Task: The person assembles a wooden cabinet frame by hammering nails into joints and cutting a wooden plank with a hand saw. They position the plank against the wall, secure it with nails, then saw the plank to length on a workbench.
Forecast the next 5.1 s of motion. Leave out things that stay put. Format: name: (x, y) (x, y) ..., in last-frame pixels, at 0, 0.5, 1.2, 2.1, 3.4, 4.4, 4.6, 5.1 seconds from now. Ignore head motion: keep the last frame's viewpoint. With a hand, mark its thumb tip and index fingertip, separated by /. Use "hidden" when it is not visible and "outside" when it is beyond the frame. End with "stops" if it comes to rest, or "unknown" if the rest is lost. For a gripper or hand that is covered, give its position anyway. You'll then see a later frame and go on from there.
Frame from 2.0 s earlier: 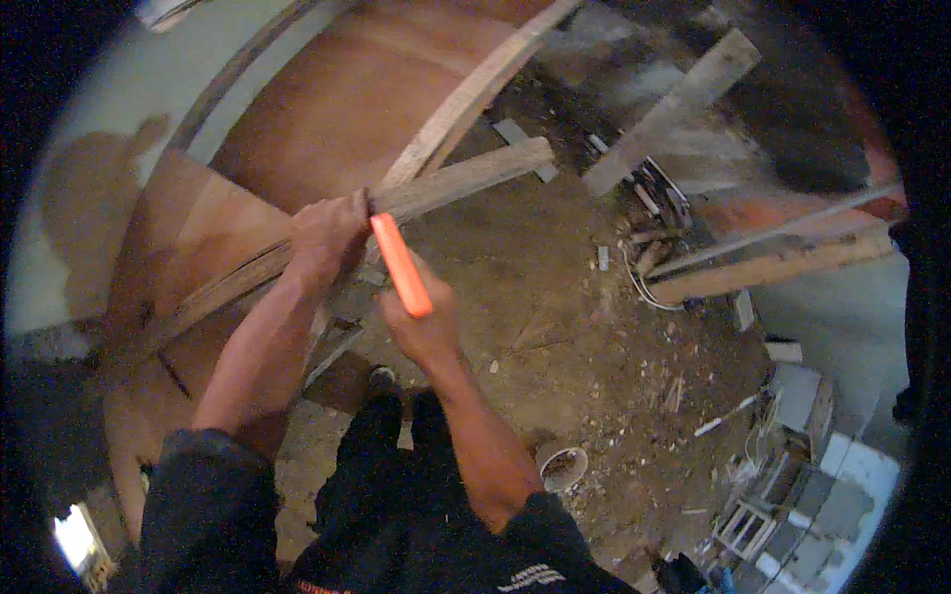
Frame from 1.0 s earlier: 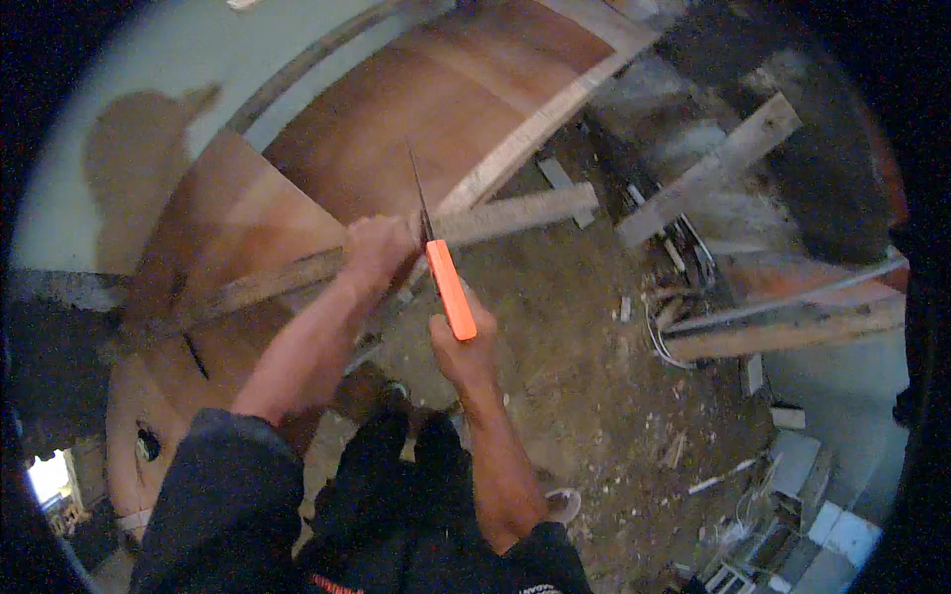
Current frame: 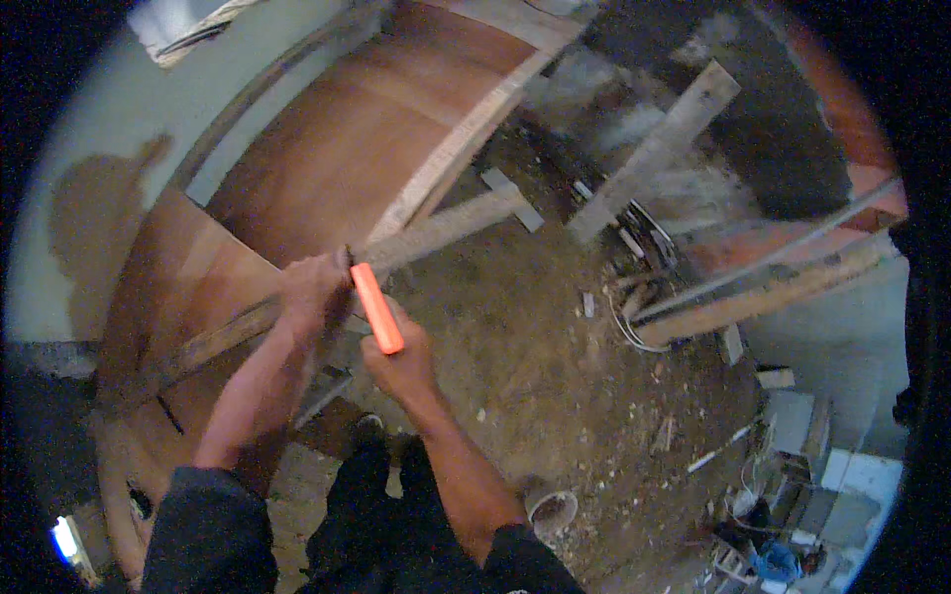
hand saw with orange handle: (367, 282) (365, 287) (433, 436) (370, 297) (399, 335) (407, 336) (380, 298) (375, 297)
right hand: (377, 356)/(382, 318) (376, 362)/(386, 318) (432, 470)/(440, 428) (386, 379)/(393, 341) (410, 410)/(421, 406) (416, 405)/(427, 402) (398, 384)/(409, 384) (391, 389)/(406, 391)

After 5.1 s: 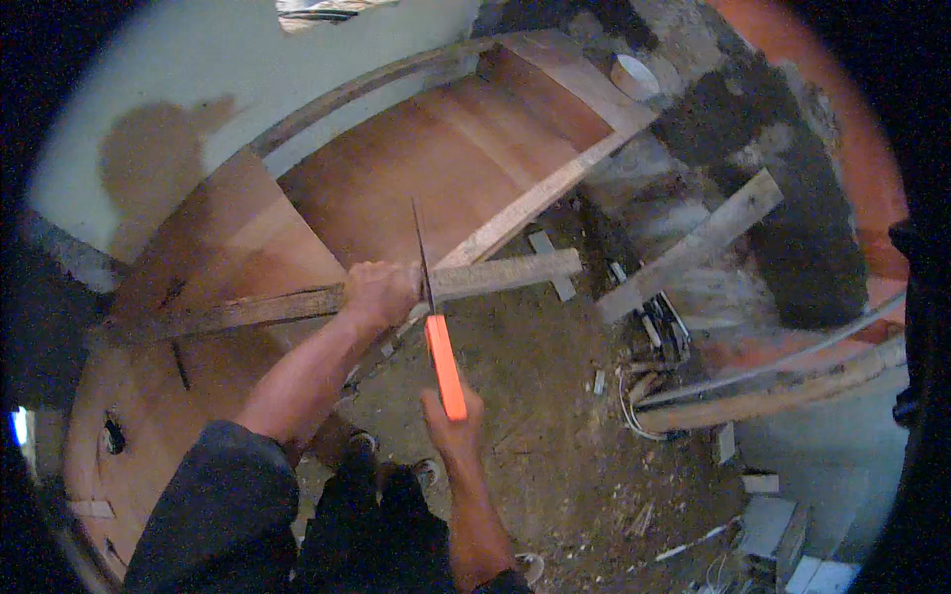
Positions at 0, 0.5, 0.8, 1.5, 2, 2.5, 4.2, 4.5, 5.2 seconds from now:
hand saw with orange handle: (437, 327) (432, 300) (448, 317) (443, 285) (445, 279) (475, 413) (452, 343) (452, 375) (454, 368)
left hand: (414, 281)/(405, 281) (416, 281)/(406, 280) (431, 281)/(409, 296) (416, 297)/(408, 273) (424, 283)/(408, 286) (420, 260)/(400, 280) (414, 256)/(392, 280) stops
right hand: (430, 413)/(442, 419) (424, 374)/(433, 376) (433, 382)/(450, 358) (441, 341)/(450, 315) (440, 340)/(451, 319) (470, 473)/(482, 461) (448, 401)/(455, 376) (446, 448)/(454, 425) (448, 426)/(455, 409)

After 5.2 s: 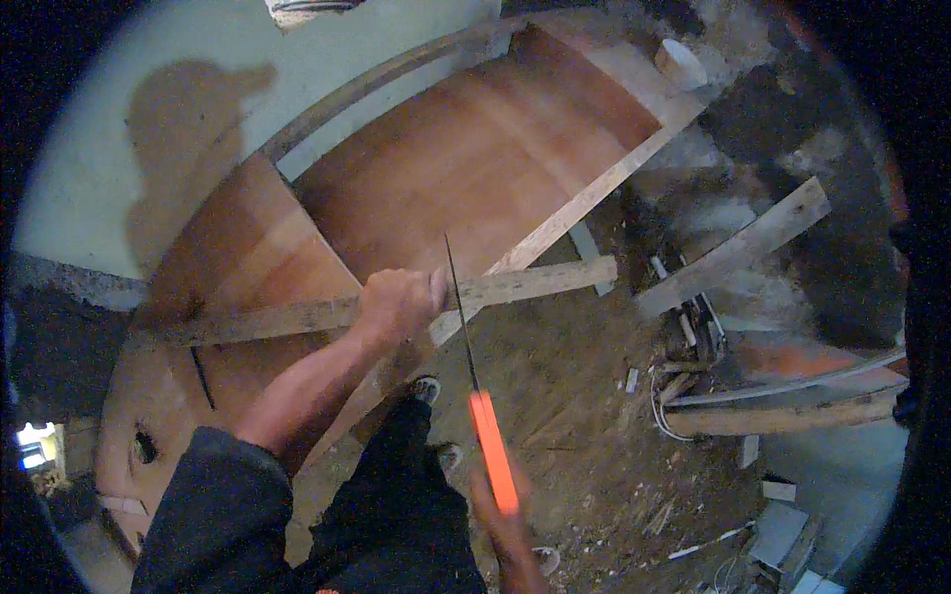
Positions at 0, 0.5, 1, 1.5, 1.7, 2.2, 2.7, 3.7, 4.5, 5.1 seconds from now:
hand saw with orange handle: (481, 402) (481, 407) (495, 454) (489, 439) (460, 307) (463, 294) (466, 294) (464, 302) (484, 451) (484, 460)
long wooden beam: (349, 312) (350, 306) (355, 303) (344, 306) (344, 306) (343, 296) (343, 294) (340, 302) (334, 300) (330, 303)
left hand: (439, 274)/(416, 295) (440, 272)/(420, 291) (443, 270)/(424, 287) (433, 280)/(424, 282) (432, 285)/(421, 284) (438, 265)/(421, 275) (445, 268)/(430, 276) (431, 278)/(424, 283) (427, 269)/(409, 280) (425, 274)/(408, 282)
right hand: (472, 463)/(480, 445) (467, 465)/(477, 457) (476, 494)/(490, 467) (470, 480)/(490, 451) (454, 389)/(467, 377) (459, 382)/(466, 382) (460, 377)/(474, 382) (464, 395)/(476, 400) (454, 516)/(465, 511) (467, 526)/(481, 519)

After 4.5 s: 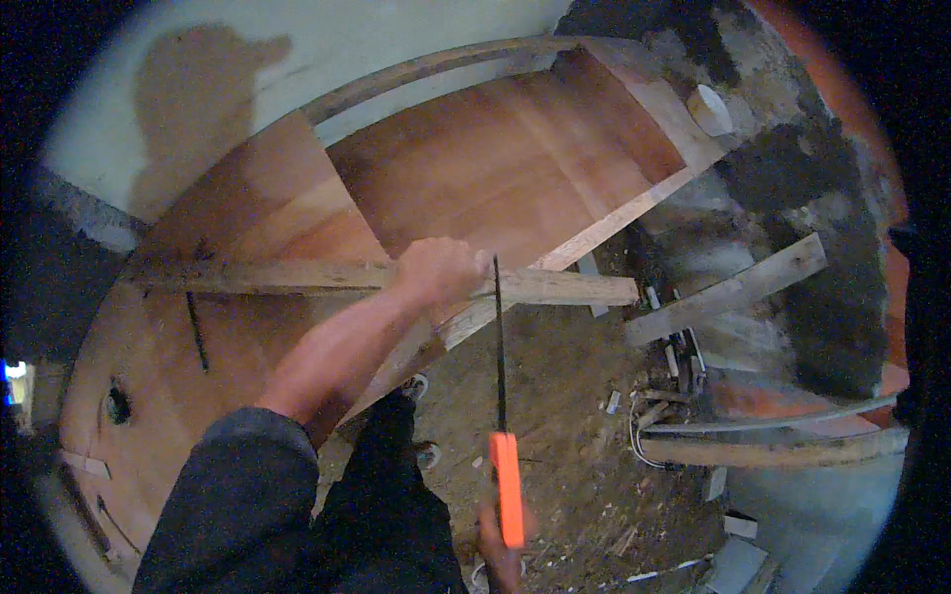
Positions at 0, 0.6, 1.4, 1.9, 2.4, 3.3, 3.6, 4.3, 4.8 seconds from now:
hand saw with orange handle: (504, 443) (510, 448) (523, 395) (520, 467) (514, 452) (487, 356) (480, 358) (463, 356) (447, 340)
long wooden beam: (380, 276) (380, 278) (378, 283) (378, 284) (379, 284) (363, 290) (358, 291) (469, 268) (432, 253)
left hand: (480, 263)/(456, 271) (482, 267)/(459, 272) (489, 268)/(451, 279) (484, 269)/(454, 279) (478, 275)/(461, 279) (461, 277)/(438, 278) (456, 265)/(428, 278) (466, 265)/(442, 259) (404, 248)/(403, 234)
right hand: (468, 504)/(479, 499) (488, 511)/(500, 505) (499, 467)/(515, 456) (505, 515)/(511, 511) (495, 501)/(504, 497) (471, 439)/(487, 416) (465, 423)/(481, 393) (444, 420)/(463, 391) (411, 405)/(437, 376)

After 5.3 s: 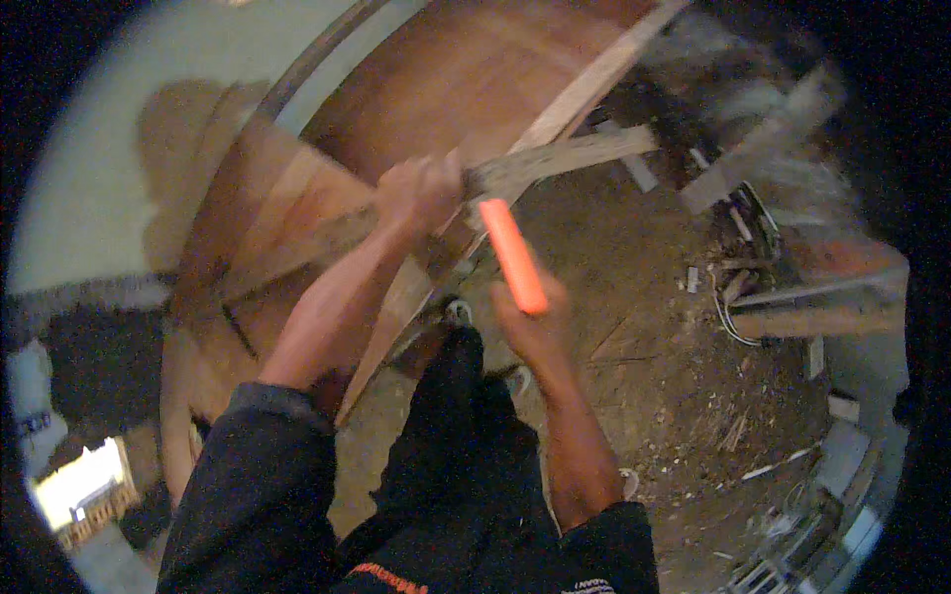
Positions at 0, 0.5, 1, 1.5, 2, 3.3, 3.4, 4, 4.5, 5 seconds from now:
hand saw with orange handle: (498, 217) (499, 219) (503, 215) (500, 216) (498, 221) (504, 261) (494, 209) (499, 217) (502, 252) (533, 242)
long wooden beam: (366, 221) (363, 228) (372, 221) (366, 220) (357, 221) (361, 217) (364, 215) (360, 218) (361, 213) (337, 239)
left hand: (452, 177)/(444, 172) (452, 168)/(442, 184) (464, 162)/(439, 180) (464, 163)/(437, 179) (459, 159)/(438, 174) (457, 165)/(430, 184) (462, 164)/(436, 178) (460, 178)/(434, 171) (464, 165)/(439, 169) (479, 196)/(473, 182)
right hand: (506, 311)/(516, 287) (509, 323)/(520, 286) (508, 302)/(523, 254) (498, 304)/(519, 256) (499, 311)/(517, 264) (509, 336)/(524, 289) (499, 295)/(517, 248) (498, 304)/(518, 259) (505, 323)/(527, 282) (531, 311)/(547, 270)

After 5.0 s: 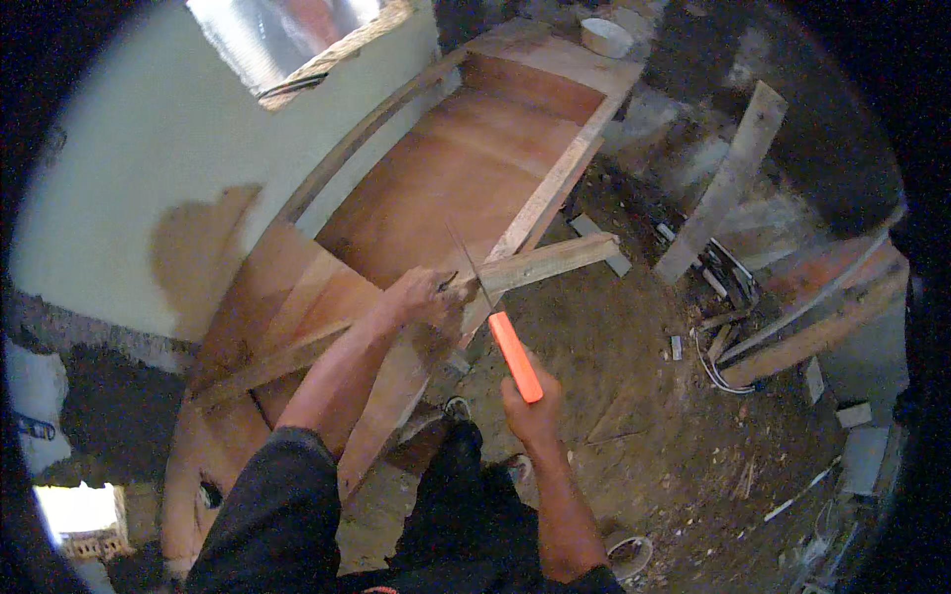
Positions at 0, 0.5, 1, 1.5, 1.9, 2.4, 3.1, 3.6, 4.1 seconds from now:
hand saw with orange handle: (501, 324) (491, 313) (499, 308) (497, 301) (563, 400) (565, 417) (493, 297) (490, 305) (486, 304)
long wooden beam: (345, 333) (383, 310) (389, 310) (389, 314) (400, 325) (401, 321) (395, 316) (389, 317) (381, 319)
left hand: (458, 294)/(453, 283) (457, 268)/(443, 282) (458, 274)/(450, 286) (462, 290)/(459, 289) (486, 288)/(474, 297) (476, 286)/(474, 290) (468, 275)/(458, 288) (457, 291)/(448, 290) (456, 280)/(440, 294)
right hand: (505, 381)/(515, 346) (495, 365)/(509, 331) (507, 379)/(514, 363) (505, 373)/(516, 370) (535, 405)/(547, 402) (537, 428)/(548, 430) (505, 376)/(511, 358) (499, 373)/(502, 354) (492, 373)/(499, 343)

